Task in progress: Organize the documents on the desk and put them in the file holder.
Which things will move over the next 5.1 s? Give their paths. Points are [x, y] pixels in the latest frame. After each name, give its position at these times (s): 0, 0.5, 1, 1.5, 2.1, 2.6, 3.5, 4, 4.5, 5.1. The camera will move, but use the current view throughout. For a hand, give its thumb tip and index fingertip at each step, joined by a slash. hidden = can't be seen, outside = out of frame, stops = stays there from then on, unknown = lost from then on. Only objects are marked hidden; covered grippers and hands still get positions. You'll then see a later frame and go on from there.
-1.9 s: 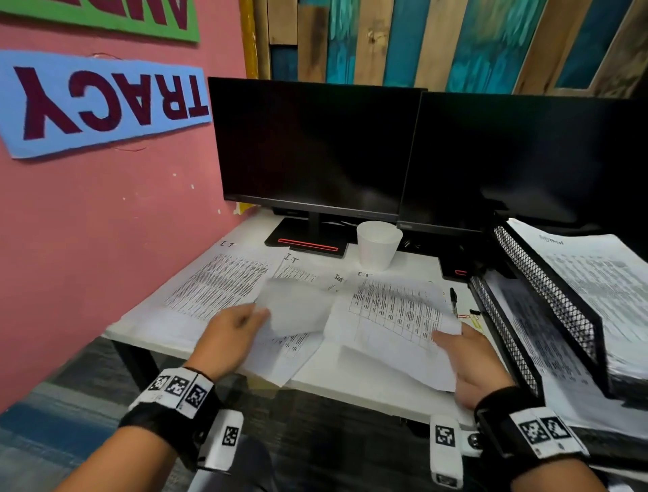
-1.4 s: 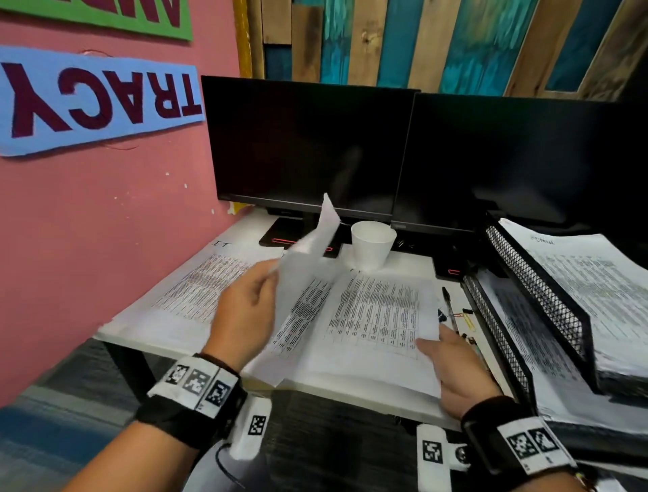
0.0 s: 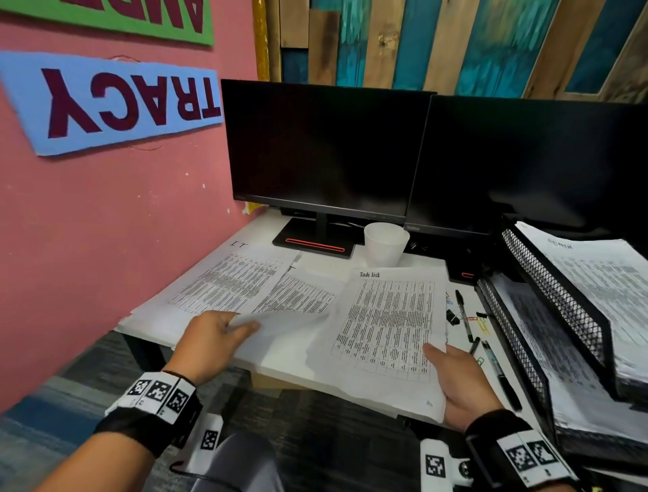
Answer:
stack of printed documents: [385, 333] [383, 332] [382, 326] [367, 319] [353, 325] [357, 330] stops
printed sheet labeled IT: [218, 284] [218, 284] [218, 284] [218, 284] [223, 288] [235, 289] [267, 278] [368, 317] [365, 323] [365, 326]
printed sheet labeled Admin: hidden hidden hidden hidden hidden hidden hidden [234, 292] [234, 292] [284, 287]
left hand: [257, 325]/[243, 344] [266, 269]/[252, 305] [411, 358]/[416, 353] [243, 337]/[236, 304] [218, 338]/[225, 327] [255, 339]/[238, 327] [260, 286]/[260, 294] [395, 360]/[385, 368] [264, 368]/[250, 316] [286, 302]/[288, 323]
right hand: [425, 348]/[413, 346] [423, 352]/[413, 343] [429, 329]/[411, 332] [406, 335]/[396, 316] [395, 344]/[385, 325] [400, 349]/[389, 330] [402, 349]/[390, 328] [395, 344]/[387, 328] [404, 349]/[393, 331] [403, 352]/[392, 331]

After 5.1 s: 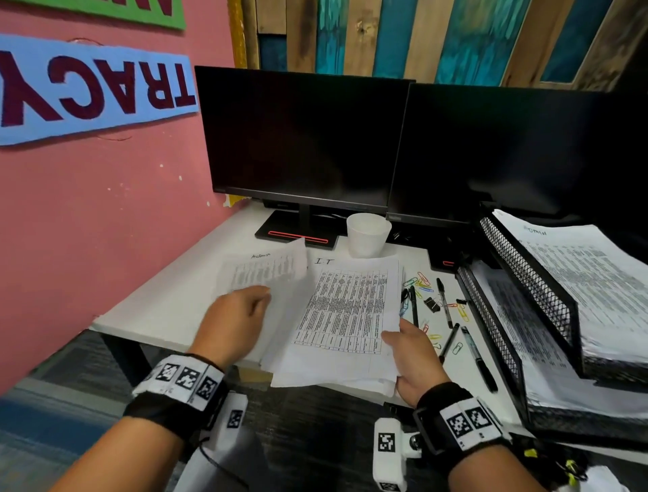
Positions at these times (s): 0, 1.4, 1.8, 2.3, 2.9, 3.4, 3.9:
stack of printed documents: [342, 320] [325, 164] [327, 257] [330, 253] [312, 214] [437, 299] hidden
printed sheet labeled Admin: [263, 279] [315, 169] [322, 262] [330, 256] [315, 215] [446, 301] hidden
left hand: [266, 295]/[269, 315] [272, 227]/[273, 207] [280, 239]/[281, 218] [295, 291]/[294, 286] [329, 291]/[341, 316] [282, 344]/[277, 324] unknown
right hand: [384, 340]/[374, 319] [374, 255]/[373, 235] [380, 255]/[386, 227] [366, 318]/[369, 294] [386, 301]/[377, 288] [512, 362]/[503, 346] unknown

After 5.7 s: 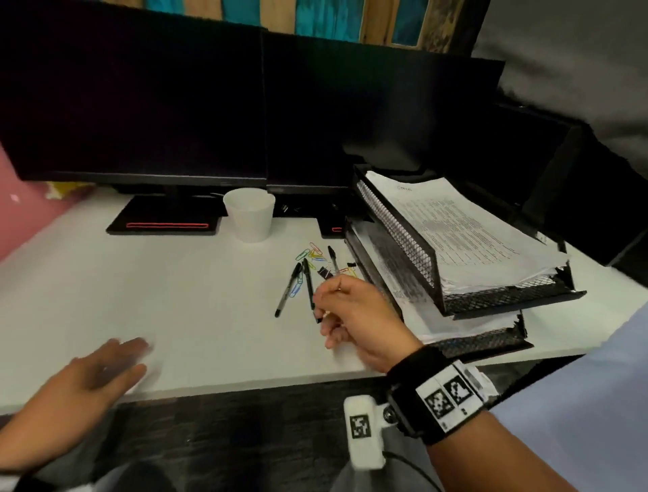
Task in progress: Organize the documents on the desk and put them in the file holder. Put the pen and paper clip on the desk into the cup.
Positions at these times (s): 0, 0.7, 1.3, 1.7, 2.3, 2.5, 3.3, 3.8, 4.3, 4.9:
white plastic cup: [249, 213] [244, 214] [194, 308] [194, 325] [202, 328] [198, 327] [183, 324] [185, 326] [202, 340] [196, 336]
gray pen with black cap: [336, 325] [336, 325] [336, 325] [336, 325] [331, 333] [335, 334] [253, 290] [229, 168] [196, 298] [164, 334]
gray pen with black cap: [288, 290] [288, 290] [288, 290] [288, 290] [288, 290] [288, 290] [267, 307] [215, 206] [212, 295] [180, 332]
black pen: [309, 287] [309, 287] [309, 287] [309, 287] [309, 287] [309, 287] [309, 287] [309, 287] [309, 287] [310, 302]
left hand: [136, 376]/[146, 354] [118, 373]/[130, 356] [186, 351]/[176, 287] [211, 361]/[186, 360] [217, 366]/[189, 366] [212, 367]/[183, 367] [197, 364]/[174, 357] [201, 365]/[173, 366] [222, 382]/[204, 371] [208, 379]/[182, 374]
right hand: [315, 300]/[315, 299] [245, 223]/[258, 220] [209, 324]/[226, 316] [292, 300]/[265, 286] [339, 313]/[333, 303] [339, 320]/[334, 298] [283, 290]/[275, 298] [239, 177]/[229, 179] [185, 257]/[206, 273] [303, 275]/[309, 280]

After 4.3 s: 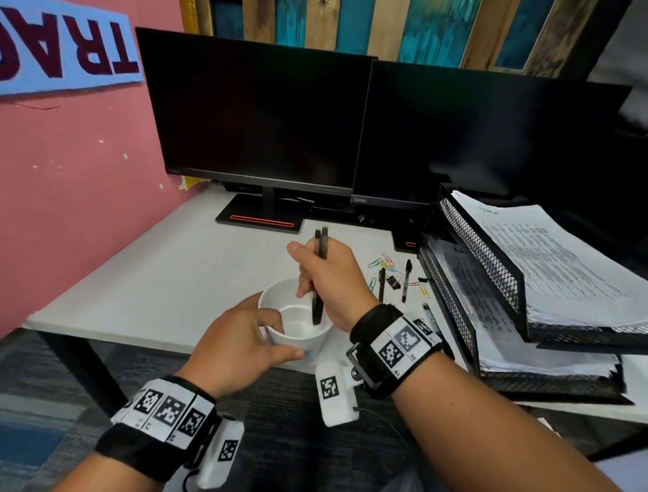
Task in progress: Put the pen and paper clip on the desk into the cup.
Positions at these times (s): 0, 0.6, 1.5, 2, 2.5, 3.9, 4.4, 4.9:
gray pen with black cap: [317, 274] [300, 293] stops
gray pen with black cap: [323, 276] [304, 297] stops
black pen: [382, 284] [381, 308] [412, 255] [409, 301] [403, 223] [291, 307] stops
black and silver marker pen: [431, 320] hidden hidden hidden [400, 238] [283, 309] stops
clear ballpoint pen: [406, 280] [406, 280] [406, 280] [406, 280] hidden [406, 262] [394, 245] [338, 293]
left hand: [305, 356]/[290, 344] [292, 352]/[272, 343] [294, 352]/[275, 346] [299, 357]/[281, 348] [300, 356]/[281, 346] [290, 352]/[281, 340] [296, 356]/[285, 343] [308, 360]/[294, 350]
right hand: [291, 246]/[305, 261] [376, 282]/[382, 287] [419, 279]/[407, 278] [433, 325]/[423, 299] [394, 233]/[388, 245] [407, 285]/[412, 277] [416, 260]/[415, 255] [361, 262]/[352, 274]

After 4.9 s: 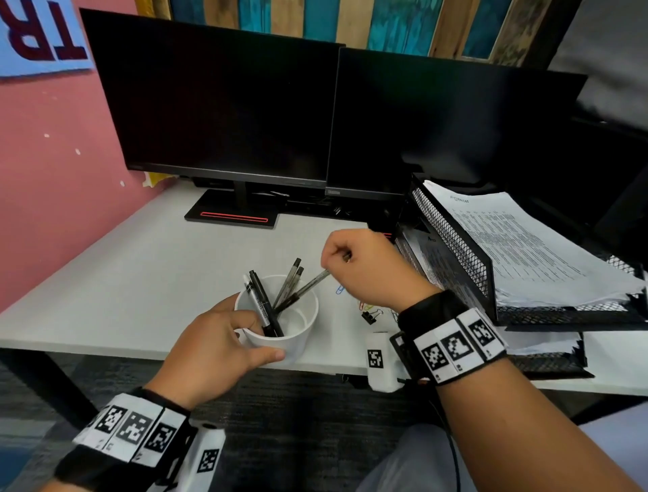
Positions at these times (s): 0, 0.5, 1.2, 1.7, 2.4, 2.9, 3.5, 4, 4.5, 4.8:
clear ballpoint pen: [304, 289] [291, 309] stops
green paper clip: [394, 315] [394, 315] hidden hidden [370, 282] [288, 280] hidden hidden hidden hidden
right hand: [334, 255]/[325, 267] [373, 258]/[363, 252] [418, 345]/[399, 340] [400, 306]/[393, 303] [373, 285]/[377, 292] [282, 284]/[266, 280] [391, 304]/[387, 301] [393, 290]/[384, 289] [375, 301]/[375, 302] [374, 304]/[375, 306]

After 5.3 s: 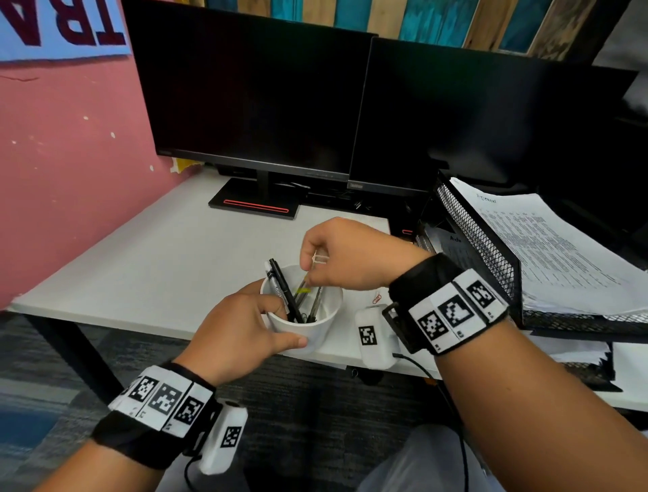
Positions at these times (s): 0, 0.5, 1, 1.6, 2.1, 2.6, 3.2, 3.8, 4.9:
white plastic cup: [302, 310] [294, 305] [288, 304] [286, 305] [282, 305] [282, 304] [280, 305] [285, 304] [278, 305]
black binder clip: [382, 268] [382, 268] [382, 268] [382, 268] [382, 268] [378, 266] [353, 270] hidden hidden
left hand: [306, 343]/[291, 331] [298, 342]/[280, 332] [292, 343]/[276, 333] [291, 344]/[272, 333] [286, 344]/[267, 335] [288, 342]/[267, 332] [286, 345]/[270, 335] [291, 342]/[276, 331] [284, 342]/[267, 334]
right hand: [305, 276]/[304, 271] [369, 268]/[376, 274] [374, 298]/[374, 291] [370, 300]/[364, 290] [405, 267]/[391, 265] [374, 285]/[382, 280] [353, 274]/[363, 270] [299, 233]/[295, 240] [362, 285]/[373, 283]

